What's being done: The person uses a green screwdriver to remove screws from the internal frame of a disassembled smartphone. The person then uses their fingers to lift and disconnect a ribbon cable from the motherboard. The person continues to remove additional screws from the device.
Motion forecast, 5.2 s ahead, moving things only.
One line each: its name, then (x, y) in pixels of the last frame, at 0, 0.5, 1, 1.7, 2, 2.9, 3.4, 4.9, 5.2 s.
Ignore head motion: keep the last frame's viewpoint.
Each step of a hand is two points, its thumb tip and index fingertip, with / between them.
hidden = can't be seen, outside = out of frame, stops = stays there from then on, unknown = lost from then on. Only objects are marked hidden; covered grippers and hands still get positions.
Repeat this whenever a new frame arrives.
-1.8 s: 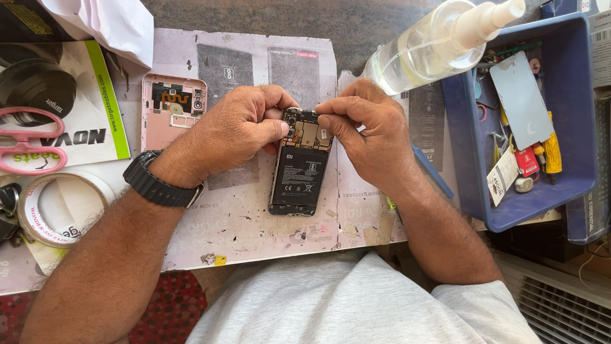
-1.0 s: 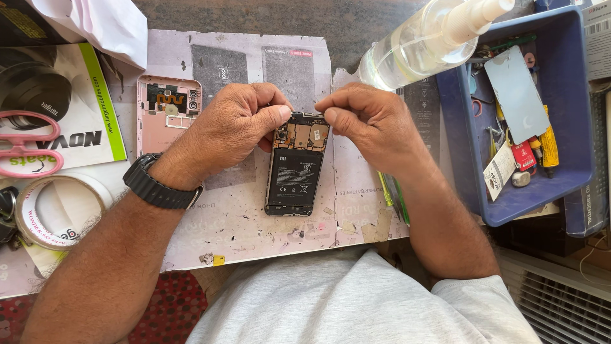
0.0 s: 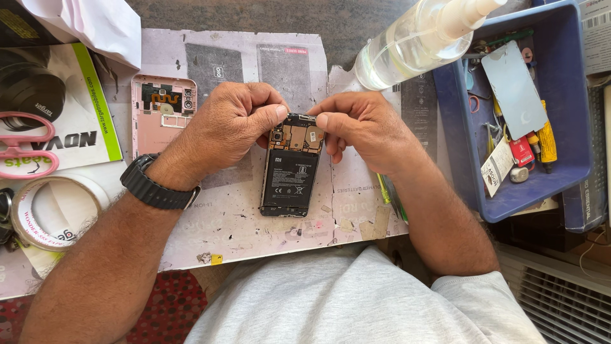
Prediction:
opened black smartphone with exposed battery: (291, 165) (292, 170) (293, 172) (323, 164) (320, 170) (316, 174) (317, 176) (315, 174) (319, 192)
left hand: (285, 109)/(289, 121) (289, 113)/(291, 125) (293, 116)/(294, 126) (312, 161)/(317, 137) (311, 161)/(315, 147) (315, 183)/(320, 159) (289, 177)/(320, 156) (308, 173)/(309, 163) (315, 197)/(314, 182)
right hand: (321, 119)/(310, 118) (328, 126)/(316, 124) (312, 129)/(310, 129) (333, 154)/(344, 139) (328, 167)/(340, 147) (331, 174)/(345, 156) (337, 165)/(342, 145) (321, 178)/(329, 153) (319, 198)/(328, 172)

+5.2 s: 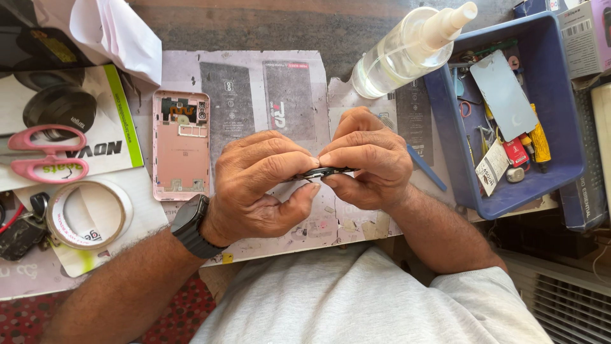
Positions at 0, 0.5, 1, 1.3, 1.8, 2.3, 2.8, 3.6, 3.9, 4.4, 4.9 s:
opened black smartphone with exposed battery: (317, 175) (321, 191) (318, 165) (308, 169) (309, 162) (317, 149) (335, 180) (332, 200) (329, 205) (337, 191) (331, 189)
left hand: (314, 179)/(312, 164) (316, 192)/(316, 184) (327, 173)/(325, 131) (320, 163)/(323, 130) (317, 160)/(318, 121) (321, 163)/(320, 130) (328, 175)/(330, 164) (328, 200)/(327, 193) (325, 206)/(323, 195) (326, 196)/(319, 182) (334, 200)/(326, 178)
right hand: (317, 182)/(324, 159) (317, 192)/(326, 175) (340, 135)/(336, 129) (335, 124)/(329, 115) (330, 122)/(323, 115) (333, 135)/(330, 127) (341, 180)/(343, 164) (331, 200)/(337, 188) (327, 207)/(334, 193) (331, 195)/(339, 175) (327, 199)/(336, 179)

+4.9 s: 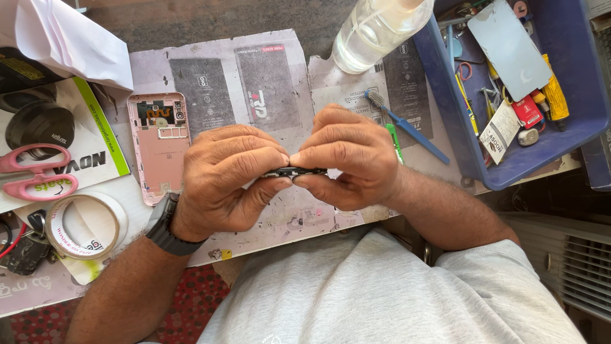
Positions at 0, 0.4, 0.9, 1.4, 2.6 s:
opened black smartphone with exposed battery: (293, 173) (287, 169) (276, 170) (270, 179) (293, 196)
left hand: (296, 184)/(285, 162) (291, 180)/(281, 160) (267, 151)/(267, 138) (256, 126)/(262, 119) (312, 160)/(303, 150)
right hand: (294, 182)/(297, 161) (316, 171)/(300, 157) (309, 173)/(292, 132) (297, 172)/(293, 126) (451, 200)/(466, 184)

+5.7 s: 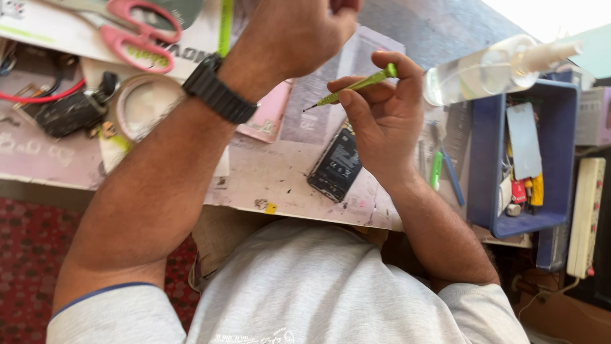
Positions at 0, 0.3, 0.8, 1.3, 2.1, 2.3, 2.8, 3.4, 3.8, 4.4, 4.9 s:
opened black smartphone with exposed battery: (342, 161) (342, 161) (342, 161) (342, 161) (342, 161) (342, 161) (342, 161) (350, 150) stops
green precision screwdriver: (351, 88) (396, 79) (412, 77) (475, 98) (472, 97) (471, 97) (464, 117) (454, 101) (445, 91) (438, 93) (436, 91)
left hand: (345, 13)/(341, 19) (330, 84)/(346, 78) (340, 98)/(342, 93) (398, 95)/(390, 87) (408, 97)/(400, 88) (409, 95)/(400, 86) (374, 108)/(379, 98) (378, 103)/(395, 93) (380, 97)/(390, 91) stops
right hand: (348, 94)/(379, 65) (390, 81)/(424, 58) (404, 78)/(439, 55) (462, 102)/(527, 83) (458, 101)/(514, 88) (456, 100)/(512, 88) (449, 121)/(504, 101) (442, 107)/(487, 82) (432, 98)/(474, 71) (424, 98)/(462, 71) (423, 97)/(460, 68)

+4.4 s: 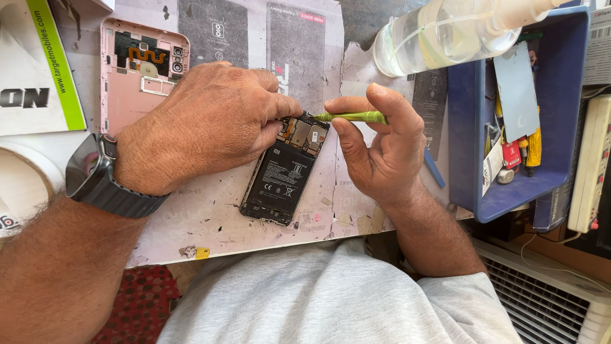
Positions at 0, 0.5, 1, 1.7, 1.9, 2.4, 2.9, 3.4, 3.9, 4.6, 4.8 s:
opened black smartphone with exposed battery: (284, 170) (284, 170) (281, 174) (275, 180) (275, 181) (274, 183) (275, 184) (277, 187) stops
green precision screwdriver: (353, 117) (348, 118) (310, 142) (304, 169) (304, 176) (310, 182) (321, 183) (323, 180) (326, 176) (326, 184) (326, 182)
left hand: (281, 124)/(296, 109) (281, 124)/(298, 110) (279, 151)/(300, 128) (269, 170)/(288, 145) (268, 168)/(289, 144) (271, 172)/(291, 147) (274, 172)/(296, 146) (275, 180)/(291, 157) (270, 174)/(290, 149) (267, 177)/(288, 153) (267, 179)/(289, 153)
right hand: (337, 124)/(375, 89) (333, 125)/(367, 90) (326, 150)/(326, 131) (310, 168)/(313, 145) (312, 171)/(312, 149) (313, 177)/(318, 157) (316, 176)/(323, 149) (319, 167)/(324, 152) (307, 175)/(320, 150) (308, 180)/(321, 155) (308, 180)/(318, 157)

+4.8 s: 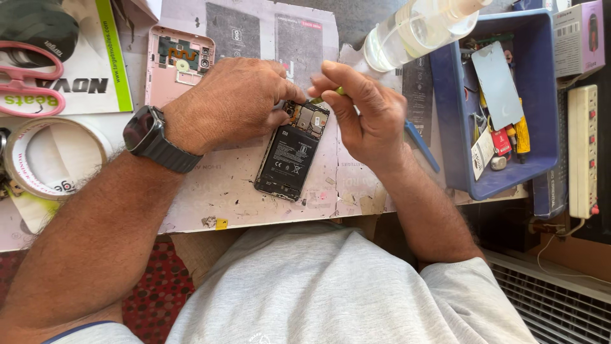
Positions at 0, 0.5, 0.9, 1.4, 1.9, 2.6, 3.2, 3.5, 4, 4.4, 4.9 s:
green precision screwdriver: (335, 94) (336, 94) (321, 89) (276, 69) (286, 68) (310, 85) (328, 85) (340, 84) (360, 89) (361, 85) (366, 90)
left hand: (285, 122)/(303, 101) (286, 124)/(305, 103) (259, 31)/(250, 47) outside (234, 27)/(237, 31) (275, 110)/(274, 98) (284, 108)/(283, 96) (291, 106)/(288, 99) (303, 104)/(298, 99) stops
right hand: (321, 97)/(328, 67) (320, 100)/(330, 70) (309, 88)/(325, 54) (265, 64)/(271, 23) (277, 65)/(286, 23) (298, 84)/(316, 47) (312, 85)/(339, 46) (333, 83)/(361, 46) (352, 92)/(389, 49) (355, 87)/(392, 46) (358, 95)/(402, 55)

